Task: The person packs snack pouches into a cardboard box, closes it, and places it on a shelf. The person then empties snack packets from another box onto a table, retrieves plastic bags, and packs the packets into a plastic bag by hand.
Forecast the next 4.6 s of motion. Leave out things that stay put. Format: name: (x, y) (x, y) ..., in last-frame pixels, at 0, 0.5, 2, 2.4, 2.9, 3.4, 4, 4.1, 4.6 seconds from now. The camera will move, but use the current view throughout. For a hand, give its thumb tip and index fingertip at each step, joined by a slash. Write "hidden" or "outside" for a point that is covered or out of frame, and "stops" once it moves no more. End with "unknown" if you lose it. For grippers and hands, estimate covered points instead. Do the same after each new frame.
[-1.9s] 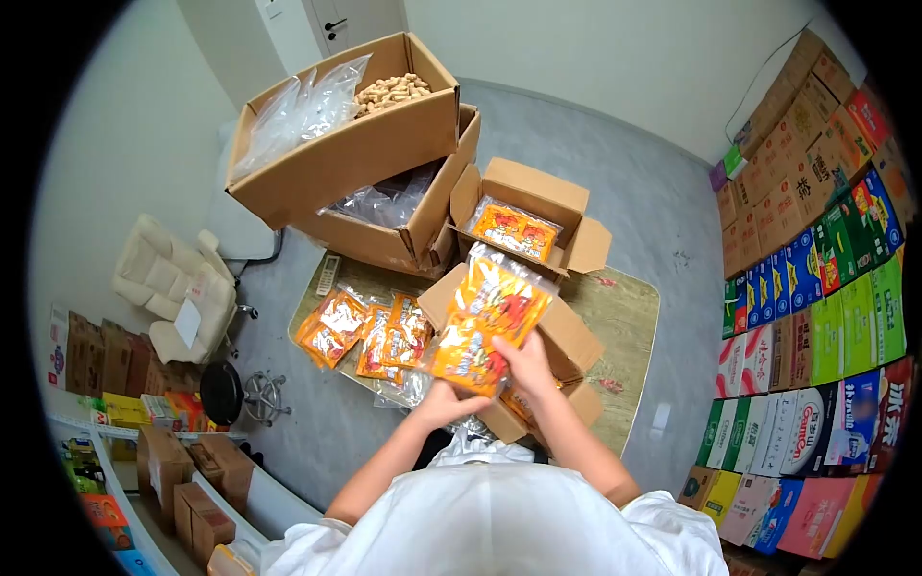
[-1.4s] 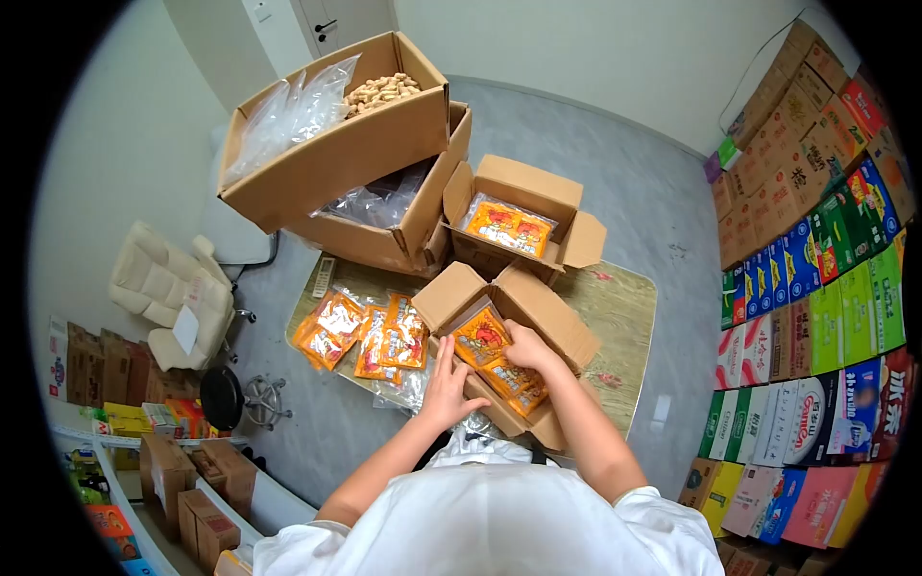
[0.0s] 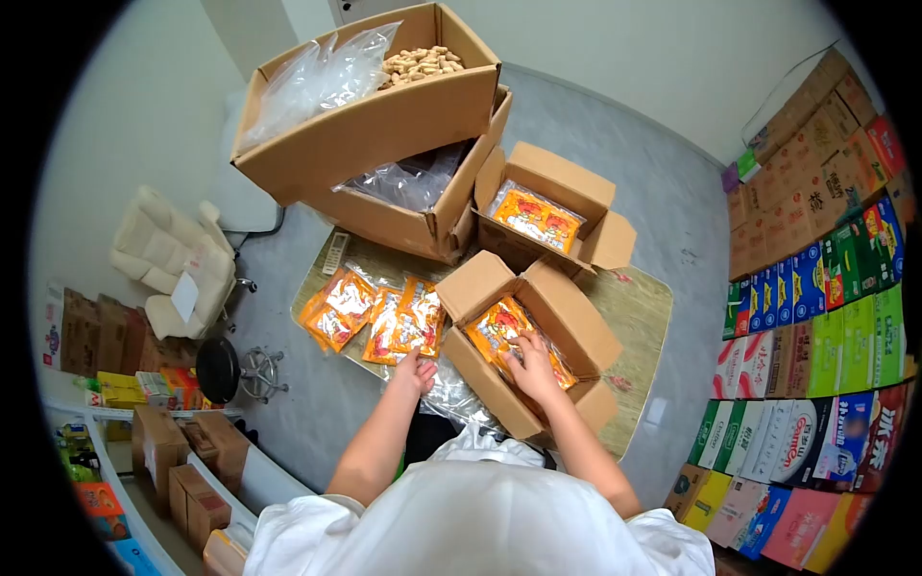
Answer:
orange snack pouch in clear bag: (421, 317) (423, 311) (532, 368) (544, 366) (531, 360) stops
left hand: (416, 346)/(423, 356) (420, 326)/(418, 340) (501, 382)/(484, 339) (502, 391)/(495, 346) (500, 390)/(495, 351) (406, 341)/(392, 331) (398, 344)/(365, 325) (394, 342)/(365, 328) (383, 335)/(379, 342)
right hand: (505, 357)/(512, 342) (519, 364)/(523, 355) (552, 362)/(557, 356) (531, 375)/(526, 341) (534, 400)/(520, 342) (517, 372)/(528, 356) (515, 380)/(522, 371) stops

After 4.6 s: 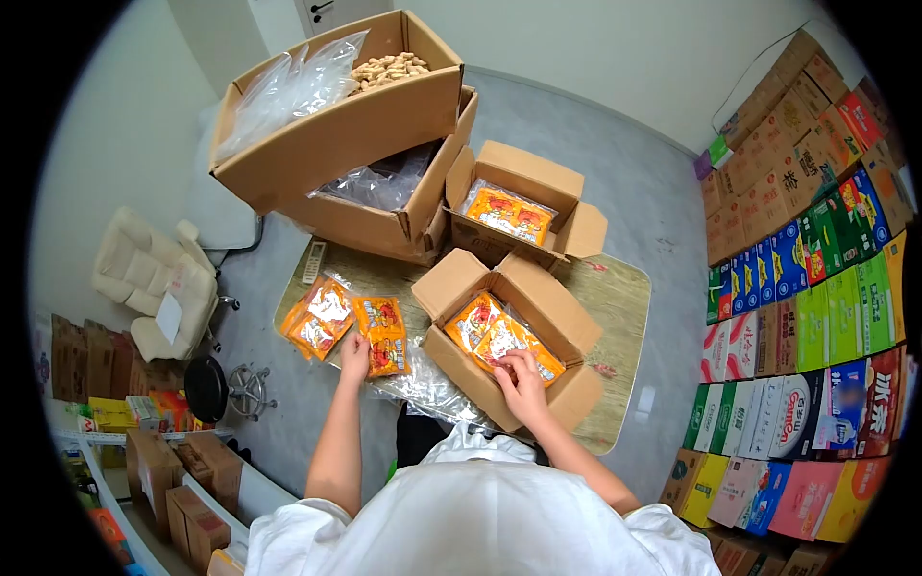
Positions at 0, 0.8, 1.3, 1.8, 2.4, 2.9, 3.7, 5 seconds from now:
orange snack pouch in clear bag: (382, 336) (528, 304) (501, 341) (504, 335) (502, 335) (502, 335) hidden hidden
orange snack pouch in clear bag: (321, 315) (321, 315) (321, 315) (321, 315) (327, 311) (325, 311) (499, 344) hidden
left hand: (365, 339)/(362, 346) (480, 387)/(476, 358) (479, 403)/(487, 373) (481, 403)/(486, 369) (325, 343)/(305, 351) (318, 340)/(319, 341) (454, 330)/(447, 336) (379, 334)/(363, 322)
right hand: (497, 371)/(501, 364) (543, 309)/(550, 287) (490, 337)/(493, 309) (470, 347)/(471, 313) (467, 349)/(471, 313) (471, 347)/(477, 316) (536, 338)/(536, 326) unknown

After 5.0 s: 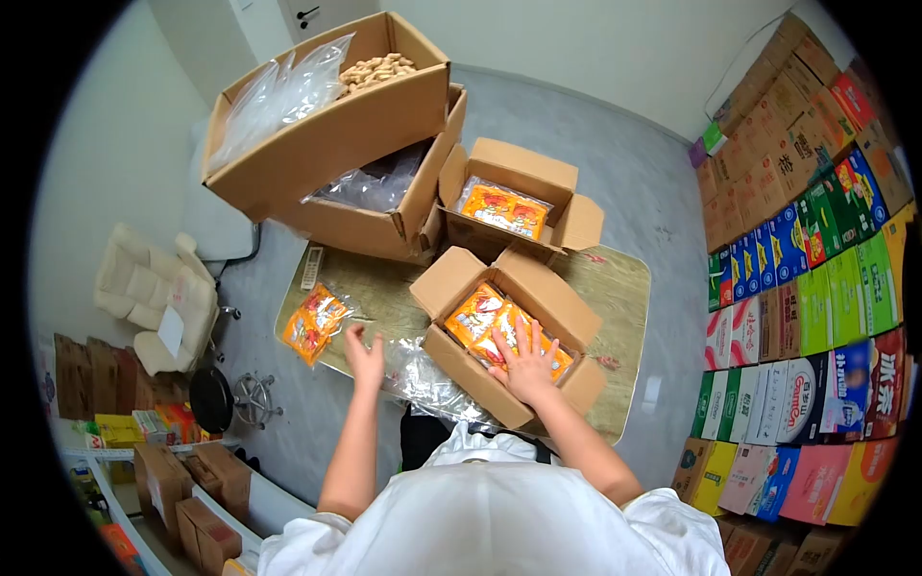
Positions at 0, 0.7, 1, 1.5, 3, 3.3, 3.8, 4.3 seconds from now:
orange snack pouch in clear bag: (317, 321) (316, 320) (308, 315) (391, 301) (540, 331) (566, 355) stops
small cardboard box: (507, 336) (507, 336) (507, 336) (507, 336) (507, 336) (507, 336) (523, 352) (525, 354)
left hand: (379, 336)/(363, 325) (317, 352)/(320, 361) (290, 346)/(292, 344) (323, 337)/(348, 298) (521, 354)/(526, 314) (458, 331)/(415, 308) (437, 353)/(445, 323) (428, 379)/(462, 350)

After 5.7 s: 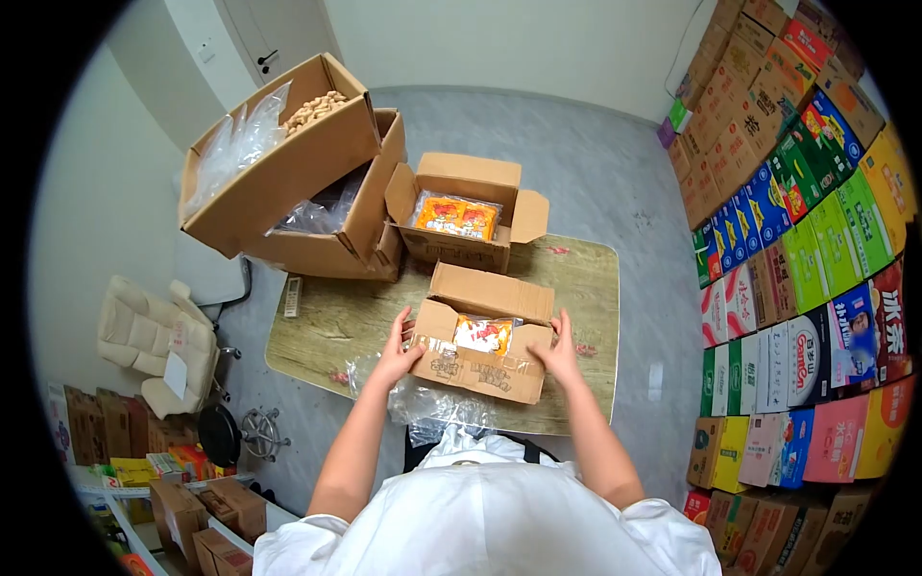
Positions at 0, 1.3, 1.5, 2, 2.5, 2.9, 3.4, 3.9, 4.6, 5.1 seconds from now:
taller printed cardboard box: (462, 213) (462, 213) (462, 213) (462, 213) (462, 213) (464, 212) (540, 220) (475, 295) (479, 319) (474, 334)
left hand: (423, 347)/(408, 307) (420, 341)/(427, 318) (420, 341)/(427, 319) (463, 389)/(462, 320) (461, 387)/(461, 318) unknown
right hand: (531, 345)/(563, 305) (487, 393)/(497, 335) (497, 399)/(490, 327) (499, 397)/(484, 334) (492, 273)/(513, 234) (502, 238)/(508, 252) (620, 240)/(609, 243) (572, 391)/(550, 388) (572, 409)/(553, 403) (551, 422)/(606, 409)

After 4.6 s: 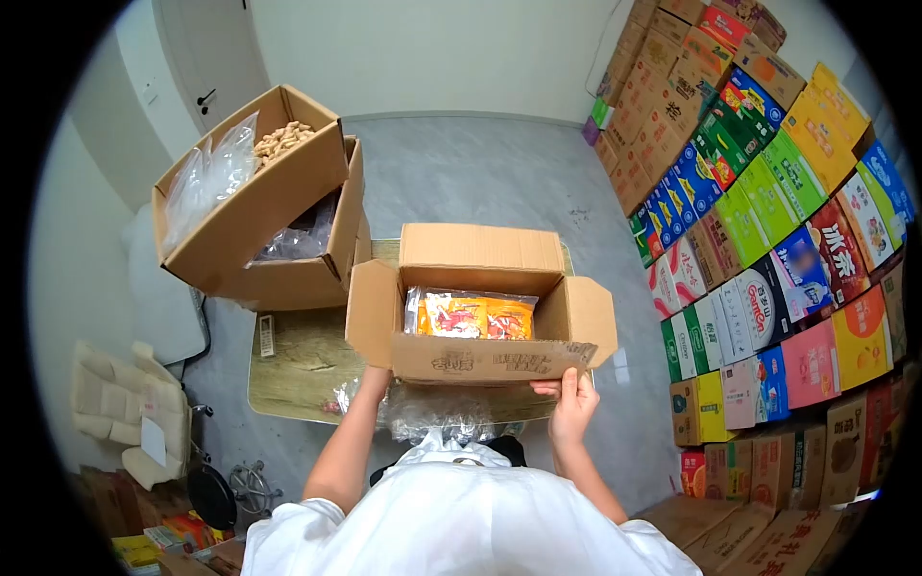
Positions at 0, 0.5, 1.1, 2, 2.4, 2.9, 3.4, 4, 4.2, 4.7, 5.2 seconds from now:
taller printed cardboard box: (477, 308) (484, 313) (482, 315) (482, 321) (481, 320) (471, 322) (478, 323) (453, 328) stops
left hand: (389, 345)/(391, 336) (389, 399)/(401, 322) (401, 342)/(412, 327) (405, 338)/(420, 327) (420, 332)/(419, 323) (422, 337)/(429, 306) (421, 331)/(428, 306) (469, 360)/(459, 343) (554, 375)/(512, 363) (588, 488)/(560, 493) (635, 523)/(612, 537)
right hand: (574, 368)/(555, 368) (560, 382)/(604, 358) (571, 355)/(592, 335) (594, 242)/(564, 244) (541, 315)/(549, 312) (519, 316)/(534, 282) (484, 338)/(491, 274) (505, 354)/(480, 296) (506, 354)/(478, 301) (507, 361)/(477, 333) (514, 375)/(482, 342)

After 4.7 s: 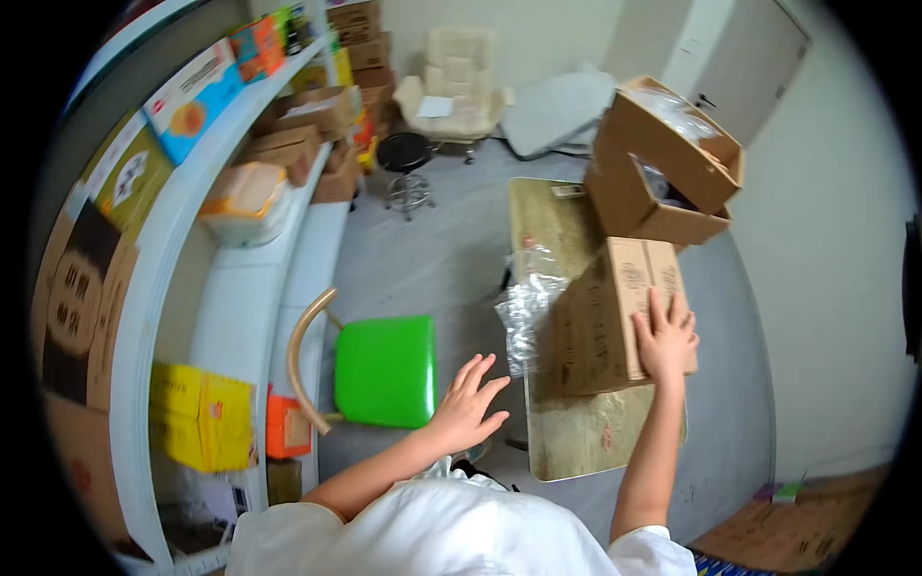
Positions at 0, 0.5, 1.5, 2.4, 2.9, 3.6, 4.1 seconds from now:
taller printed cardboard box: (625, 317) (625, 317) (626, 308) (608, 305) (593, 307) (608, 306) (444, 345)
left hand: (505, 415)/(507, 381) (431, 481)/(424, 449) (646, 344)/(604, 306) (643, 346)/(602, 320) (660, 332)/(622, 294) (658, 397)/(664, 347) (486, 489)/(421, 425)
right hand: (635, 319)/(652, 292) (628, 321)/(648, 294) (684, 341)/(688, 312) (657, 345)/(641, 337) (648, 349)/(646, 327) (662, 348)/(642, 333) (501, 394)/(500, 363)

